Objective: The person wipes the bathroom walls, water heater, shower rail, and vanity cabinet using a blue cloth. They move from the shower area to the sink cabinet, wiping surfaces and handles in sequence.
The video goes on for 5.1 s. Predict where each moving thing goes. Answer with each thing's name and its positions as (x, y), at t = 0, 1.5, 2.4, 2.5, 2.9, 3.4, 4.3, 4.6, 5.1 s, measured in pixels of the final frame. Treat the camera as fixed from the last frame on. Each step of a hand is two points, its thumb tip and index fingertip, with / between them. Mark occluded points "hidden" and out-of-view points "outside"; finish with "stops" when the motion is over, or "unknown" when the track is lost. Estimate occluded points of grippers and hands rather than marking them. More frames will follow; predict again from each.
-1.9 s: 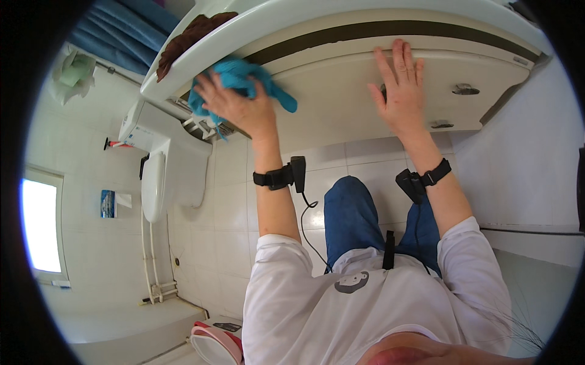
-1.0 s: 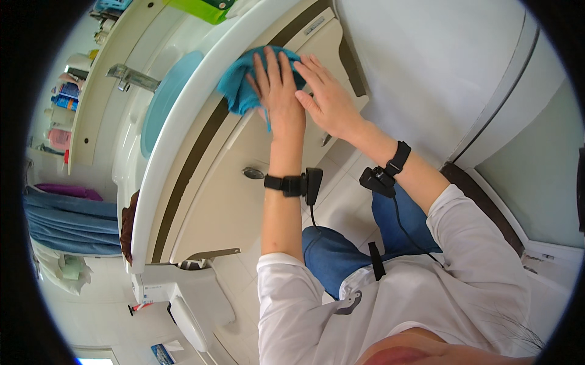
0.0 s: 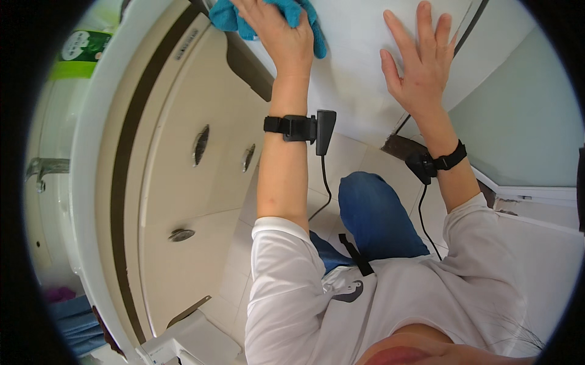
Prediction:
blue cloth: (267, 18) (250, 155) (251, 143) (257, 126) (270, 112) (285, 113) (313, 120) (358, 135) (350, 106)
left hand: (289, 8)/outside (265, 155)/(252, 140) (261, 150)/(262, 129) (268, 134)/(268, 115) (281, 121)/(281, 108) (297, 119)/(290, 104) (306, 114)/(303, 116) (345, 127)/(352, 131) (389, 120)/(371, 102)
right hand: (395, 47)/(392, 14) (366, 74)/(354, 53) (284, 158)/(282, 141) (284, 154)/(284, 136) (289, 143)/(291, 128) (305, 129)/(302, 116) (351, 146)/(345, 134) (353, 142)/(348, 131) (368, 136)/(363, 125)

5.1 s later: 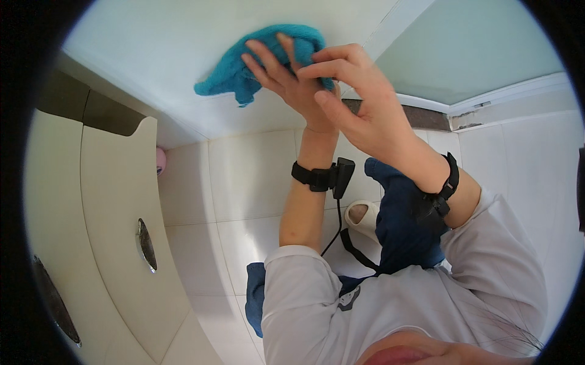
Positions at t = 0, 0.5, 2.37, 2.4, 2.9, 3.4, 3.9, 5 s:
blue cloth: (267, 59) (213, 43) hidden hidden hidden hidden hidden hidden
left hand: (342, 59)/(304, 38) (266, 35)/(221, 11) unknown
right hand: (326, 92)/(310, 75) (324, 105)/(303, 92) unknown

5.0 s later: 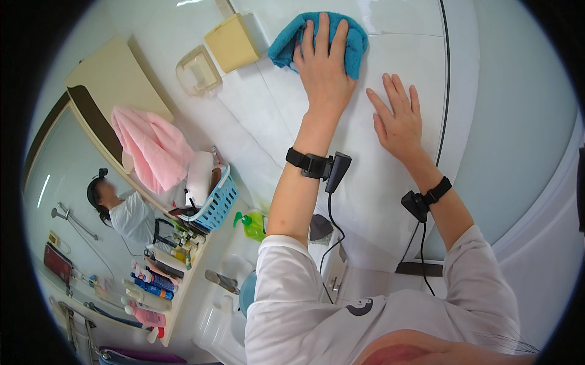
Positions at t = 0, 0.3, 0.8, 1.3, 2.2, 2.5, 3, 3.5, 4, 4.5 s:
blue cloth: (320, 42) (265, 89) (311, 106) (387, 57) (396, 90) (397, 162) (382, 139) (325, 160) (340, 201) (371, 211)
left hand: (348, 59)/(344, 28) (285, 92)/(265, 70) (329, 114)/(322, 85) (405, 80)/(417, 50) (408, 108)/(417, 81) (410, 169)/(414, 150) (396, 149)/(396, 120) (340, 157)/(317, 144) (338, 193)/(330, 194) (370, 205)/(365, 203)
right hand: (379, 114)/(368, 91) (381, 112)/(369, 90) (373, 117)/(366, 92) (421, 125)/(423, 102) (429, 161)/(434, 139) (425, 184)/(427, 164) (419, 193)/(420, 167) (401, 195)/(399, 170) (388, 194)/(387, 170) (389, 197)/(388, 176)

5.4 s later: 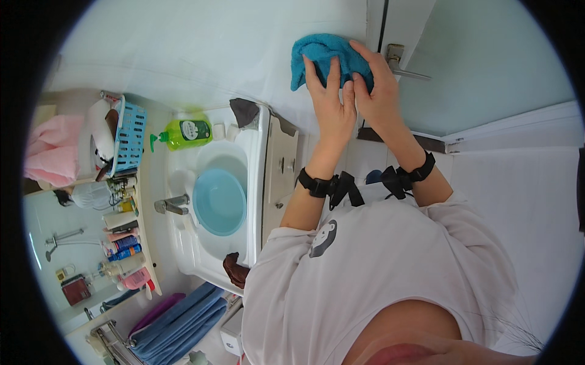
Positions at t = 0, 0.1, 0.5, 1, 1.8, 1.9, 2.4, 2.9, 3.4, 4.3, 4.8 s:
blue cloth: (329, 60) (332, 59) (327, 50) (332, 38) (316, 36) (306, 22) (312, 25) (315, 15) (320, 78) (295, 272) (306, 341)
left hand: (349, 80)/(332, 57) (354, 75)/(342, 52) (351, 63)/(341, 37) (346, 49)/(333, 24) (339, 47)/(308, 19) (339, 30)/(295, 4) (331, 33)/(315, 9) (335, 29)/(329, 1) (326, 85)/(321, 64) (289, 281)/(290, 263) (307, 349)/(308, 348)
right hand: (354, 74)/(351, 44) (359, 74)/(358, 43) (349, 83)/(354, 48) (345, 79)/(353, 40) (337, 82)/(346, 40) (337, 79)/(347, 36) (356, 82)/(365, 46) (365, 79)/(375, 43) (363, 87)/(365, 63) (288, 277)/(282, 272) (297, 336)/(291, 335)

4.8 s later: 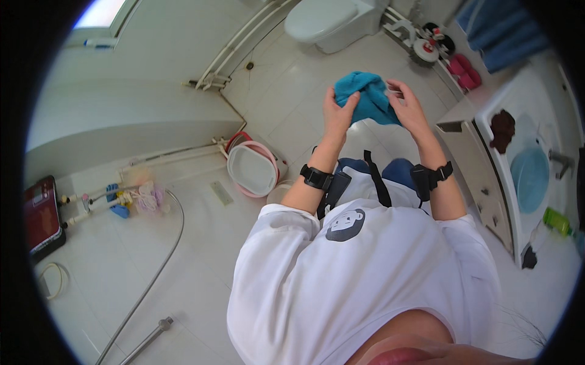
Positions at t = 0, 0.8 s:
blue cloth: (367, 98) (250, 58)
left hand: (359, 94)/(351, 89) (243, 63)/(236, 72)
right hand: (386, 96)/(386, 81) (240, 55)/(247, 57)

